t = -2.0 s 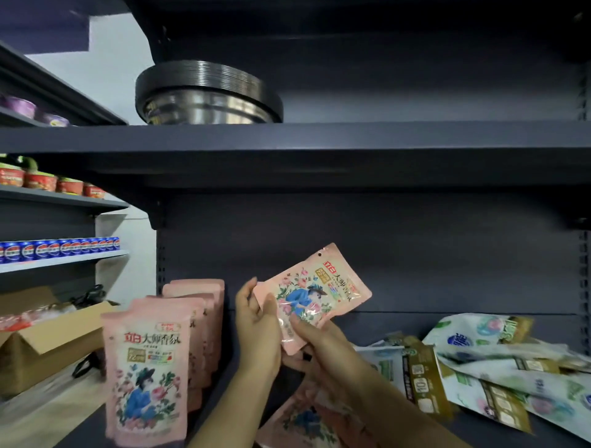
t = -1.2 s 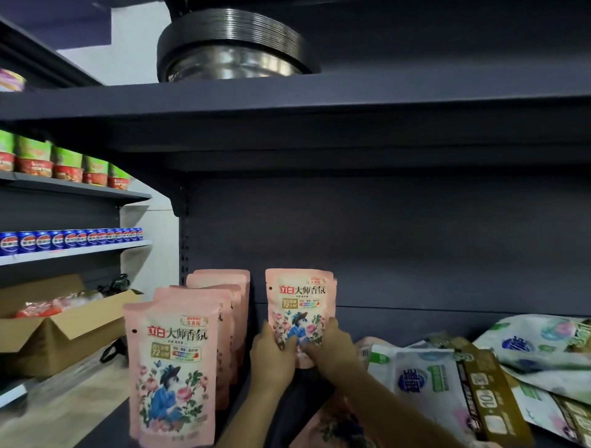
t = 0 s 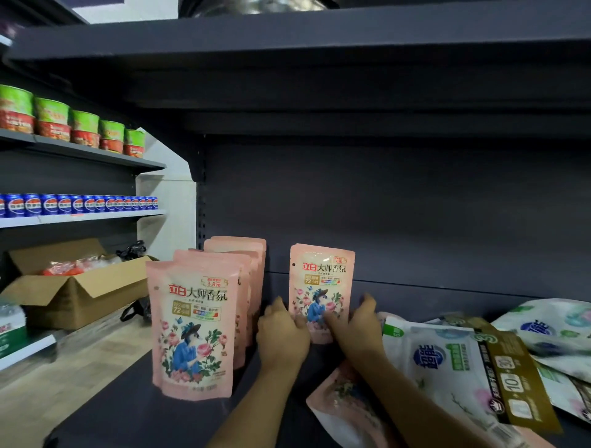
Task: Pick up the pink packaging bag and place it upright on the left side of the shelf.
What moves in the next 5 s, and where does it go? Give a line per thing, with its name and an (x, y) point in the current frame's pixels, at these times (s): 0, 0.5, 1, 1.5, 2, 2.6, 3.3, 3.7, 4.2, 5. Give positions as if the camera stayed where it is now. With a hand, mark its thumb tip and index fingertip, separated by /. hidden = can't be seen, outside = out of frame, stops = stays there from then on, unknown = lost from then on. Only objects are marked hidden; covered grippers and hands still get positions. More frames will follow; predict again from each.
pink detergent pouch: (319, 293) (327, 259) (327, 259) (327, 259) (327, 259) hidden hidden hidden hidden hidden
pink detergent pouch: (346, 405) (360, 402) (352, 294) (351, 286) (326, 308) (323, 310) (389, 339) stops
pink detergent pouch: outside outside outside outside outside outside outside outside (496, 415) (383, 288)
white and gold laundry pod bag: (462, 374) (475, 370) (490, 376) (475, 384) (475, 384) (475, 384) (475, 384) (463, 382) (491, 390) outside
left hand: (295, 311)/(283, 302) (336, 365)/(323, 365) (316, 265)/(313, 270) (302, 280)/(309, 282) (299, 333)/(308, 297) (299, 343)/(290, 301) (345, 321)/(337, 307) (373, 389)/(367, 386) (377, 271)/(383, 264) (402, 305)/(373, 291)
right hand: (327, 313)/(359, 295) (375, 314)/(380, 310) (357, 314)/(357, 314) (326, 318)/(322, 308) (321, 332)/(330, 321) (324, 340)/(339, 331) (392, 315)/(390, 319) (430, 366)/(420, 345) (455, 354)/(441, 328) (352, 318)/(351, 307)

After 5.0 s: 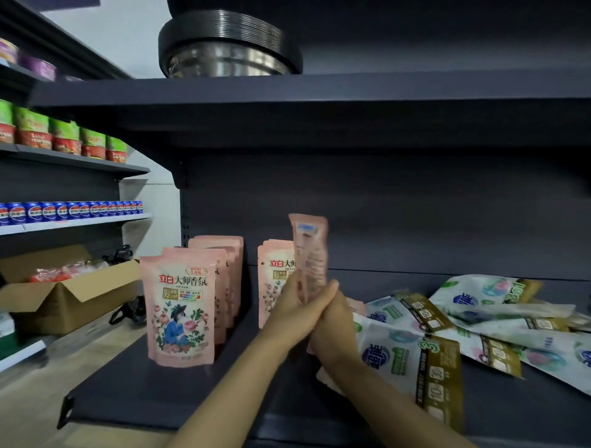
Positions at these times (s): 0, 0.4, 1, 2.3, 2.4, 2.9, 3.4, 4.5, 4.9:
pink detergent pouch: (310, 263) (275, 272) (270, 297) (284, 298) (284, 298) (284, 298) (284, 298) hidden hidden
pink detergent pouch: (354, 309) (354, 309) (354, 309) (343, 319) (345, 320) (364, 288) (375, 269) (279, 308) (279, 312)
left hand: (339, 280)/(323, 273) (273, 273)/(287, 273) (264, 293)/(252, 288) (356, 336)/(354, 318) (365, 353)/(356, 328) (355, 278)/(360, 273) (367, 216)/(357, 191) (273, 340)/(256, 313) (273, 341)/(265, 319)
right hand: (307, 295)/(309, 288) (296, 313)/(317, 269) (287, 333)/(298, 332) (372, 320)/(360, 312) (389, 320)/(376, 311) (392, 297)/(401, 282) (375, 290)/(370, 277) (278, 356)/(295, 326) (280, 366)/(296, 335)

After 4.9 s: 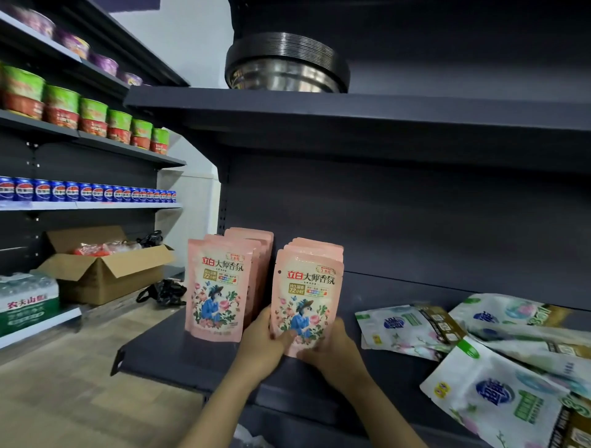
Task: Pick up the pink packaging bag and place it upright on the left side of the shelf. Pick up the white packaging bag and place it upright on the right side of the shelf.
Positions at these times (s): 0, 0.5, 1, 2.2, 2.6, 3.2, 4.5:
pink detergent pouch: (305, 303) (306, 304) (316, 294) stops
white and gold laundry pod bag: (406, 328) (406, 328) (406, 328) (425, 317) (484, 256) (511, 238) (418, 270)
left hand: (297, 329)/(290, 308) (276, 316)/(266, 286) (412, 286)/(411, 256) (375, 310)/(370, 305) (441, 235)/(436, 215) (440, 223)/(395, 202) (374, 311)/(370, 302)
right hand: (301, 352)/(317, 327) (318, 350)/(332, 313) (438, 338)/(425, 313) (468, 345)/(453, 328) (489, 300)/(499, 286) (473, 277)/(469, 268) (425, 310)/(427, 313)

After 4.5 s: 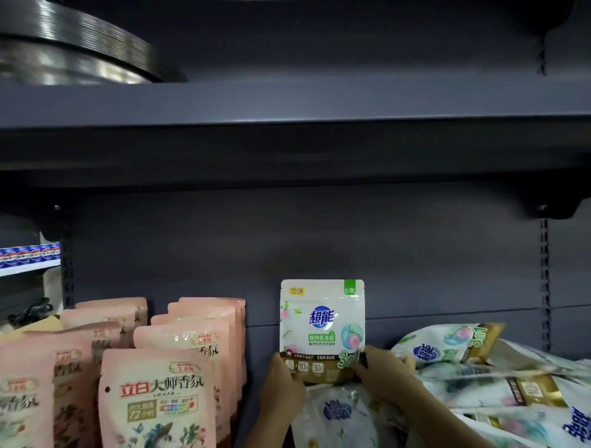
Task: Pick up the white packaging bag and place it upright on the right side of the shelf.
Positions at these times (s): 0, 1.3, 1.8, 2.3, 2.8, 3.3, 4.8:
white and gold laundry pod bag: (322, 330) (342, 339) stops
white and gold laundry pod bag: (340, 416) (354, 407) (366, 390) (394, 342) (332, 339) (331, 357) (338, 359)
left hand: (296, 371)/(291, 360) (312, 352)/(309, 349) (372, 284)/(374, 268) (367, 327)/(320, 301) (291, 372)/(289, 356) (295, 399)/(295, 368) (340, 354)/(335, 327)
right hand: (354, 355)/(359, 354) (365, 340)/(362, 334) (379, 371)/(372, 305) (400, 345)/(386, 325) (342, 386)/(358, 339) (342, 404)/(358, 346) (448, 341)/(422, 315)

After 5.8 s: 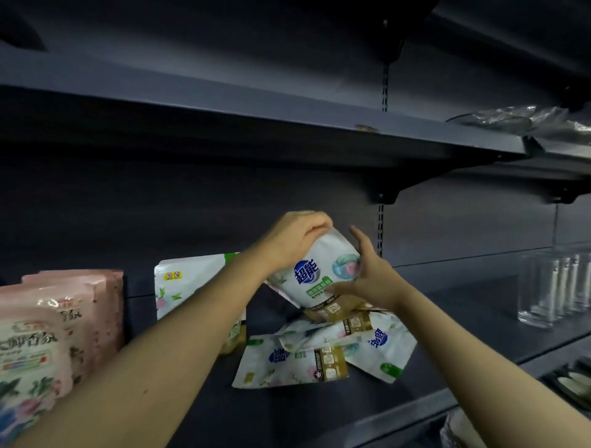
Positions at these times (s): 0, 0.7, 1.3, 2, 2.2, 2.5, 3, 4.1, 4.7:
white and gold laundry pod bag: (319, 274) (288, 257) (193, 317) (195, 329) (194, 331) (195, 329) (189, 331) hidden hidden
left hand: (325, 225)/(328, 232) (258, 288)/(248, 267) (191, 363)/(173, 323) (197, 368)/(166, 341) (194, 369)/(162, 341) (193, 371)/(164, 343) (187, 343)/(124, 321) outside outside
right hand: (326, 290)/(342, 235) (292, 278)/(288, 267) (217, 349)/(235, 316) (227, 359)/(248, 311) (228, 356)/(246, 314) (233, 354)/(246, 316) (236, 330)/(255, 305) outside outside

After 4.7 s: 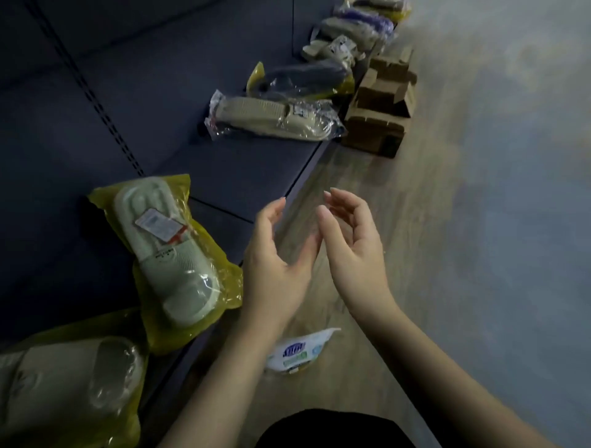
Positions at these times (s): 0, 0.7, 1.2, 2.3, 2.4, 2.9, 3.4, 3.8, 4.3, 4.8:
white and gold laundry pod bag: (300, 352) (292, 344) (285, 203) hidden hidden hidden hidden hidden hidden hidden
left hand: (318, 233)/(292, 197) (277, 335)/(275, 340) (262, 170)/(271, 173) unknown
right hand: (318, 209)/(323, 187) (312, 297)/(314, 280) (324, 237)/(390, 158) unknown

